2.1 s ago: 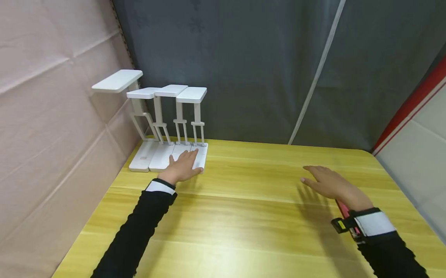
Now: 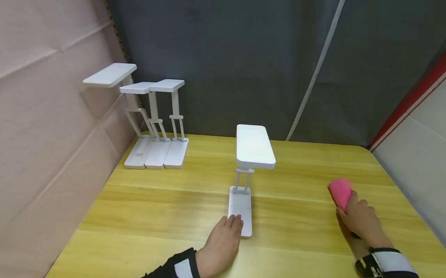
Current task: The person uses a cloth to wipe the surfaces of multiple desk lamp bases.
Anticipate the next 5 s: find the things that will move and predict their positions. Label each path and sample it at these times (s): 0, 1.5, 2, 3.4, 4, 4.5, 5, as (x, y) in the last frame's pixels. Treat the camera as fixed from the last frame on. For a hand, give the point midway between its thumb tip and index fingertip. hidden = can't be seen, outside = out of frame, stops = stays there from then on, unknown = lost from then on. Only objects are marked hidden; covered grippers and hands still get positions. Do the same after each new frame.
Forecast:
pink cleaning cloth: (343, 198) (254, 229) (254, 210) (256, 204) (261, 235) (274, 194) (267, 200)
left hand: (240, 232) (235, 212) (235, 213) unknown
right hand: (351, 202) (255, 233) (255, 214) (258, 207) (261, 236) (273, 194) (266, 201)

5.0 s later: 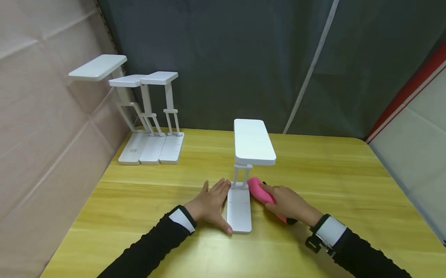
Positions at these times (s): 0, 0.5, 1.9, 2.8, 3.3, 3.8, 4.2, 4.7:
pink cleaning cloth: (265, 195) (270, 218) (268, 212) (249, 253) (249, 247) (265, 251) (242, 247) (261, 246)
right hand: (265, 196) (271, 222) (270, 216) (253, 255) (255, 247) (269, 253) (246, 247) (267, 245)

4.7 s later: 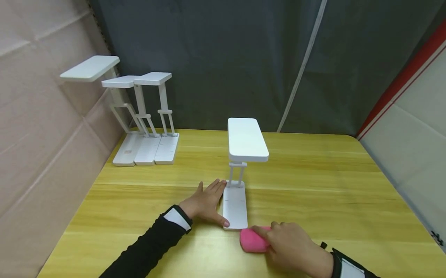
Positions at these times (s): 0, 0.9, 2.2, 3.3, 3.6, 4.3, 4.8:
pink cleaning cloth: (257, 241) (259, 194) (250, 196) (244, 197) (243, 205) (252, 212) (239, 204)
right hand: (263, 240) (261, 194) (252, 199) (246, 201) (247, 209) (253, 215) (243, 210)

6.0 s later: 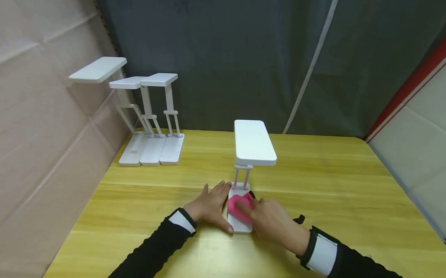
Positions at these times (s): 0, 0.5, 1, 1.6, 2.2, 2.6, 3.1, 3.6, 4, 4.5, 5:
white folding desk lamp: (244, 168) (244, 168) (244, 169) (244, 168) (251, 164) (269, 153) (291, 142) (310, 134) stops
pink cleaning cloth: (242, 209) (256, 257) (257, 195) (265, 232) (280, 242) (283, 248) (288, 256) (286, 259) (286, 258) (292, 250) (295, 245)
right hand: (248, 215) (259, 258) (263, 200) (270, 236) (285, 245) (284, 255) (287, 266) (294, 277) (293, 274) (296, 260) (298, 255)

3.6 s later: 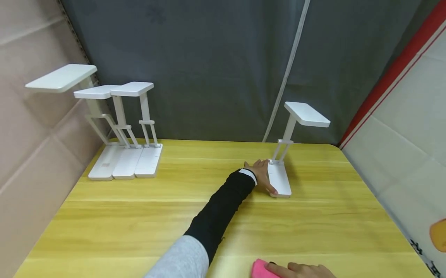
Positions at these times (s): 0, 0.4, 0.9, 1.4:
pink cleaning cloth: (265, 271) (264, 270) (270, 261) (273, 255)
left hand: (276, 176) (275, 176) (186, 159) (145, 159)
right hand: outside outside (274, 271) (277, 266)

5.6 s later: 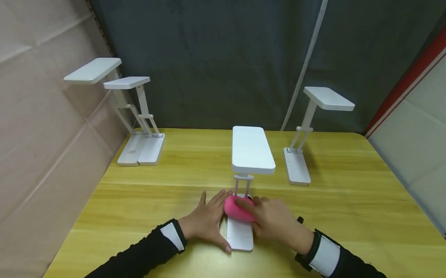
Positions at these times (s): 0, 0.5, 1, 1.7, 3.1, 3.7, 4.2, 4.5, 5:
pink cleaning cloth: (242, 209) (241, 230) (252, 259) (254, 220) (244, 233) (260, 214) (264, 227) (266, 251) (267, 200)
right hand: (246, 213) (247, 236) (256, 253) (257, 225) (248, 238) (264, 219) (270, 234) (272, 255) (274, 203)

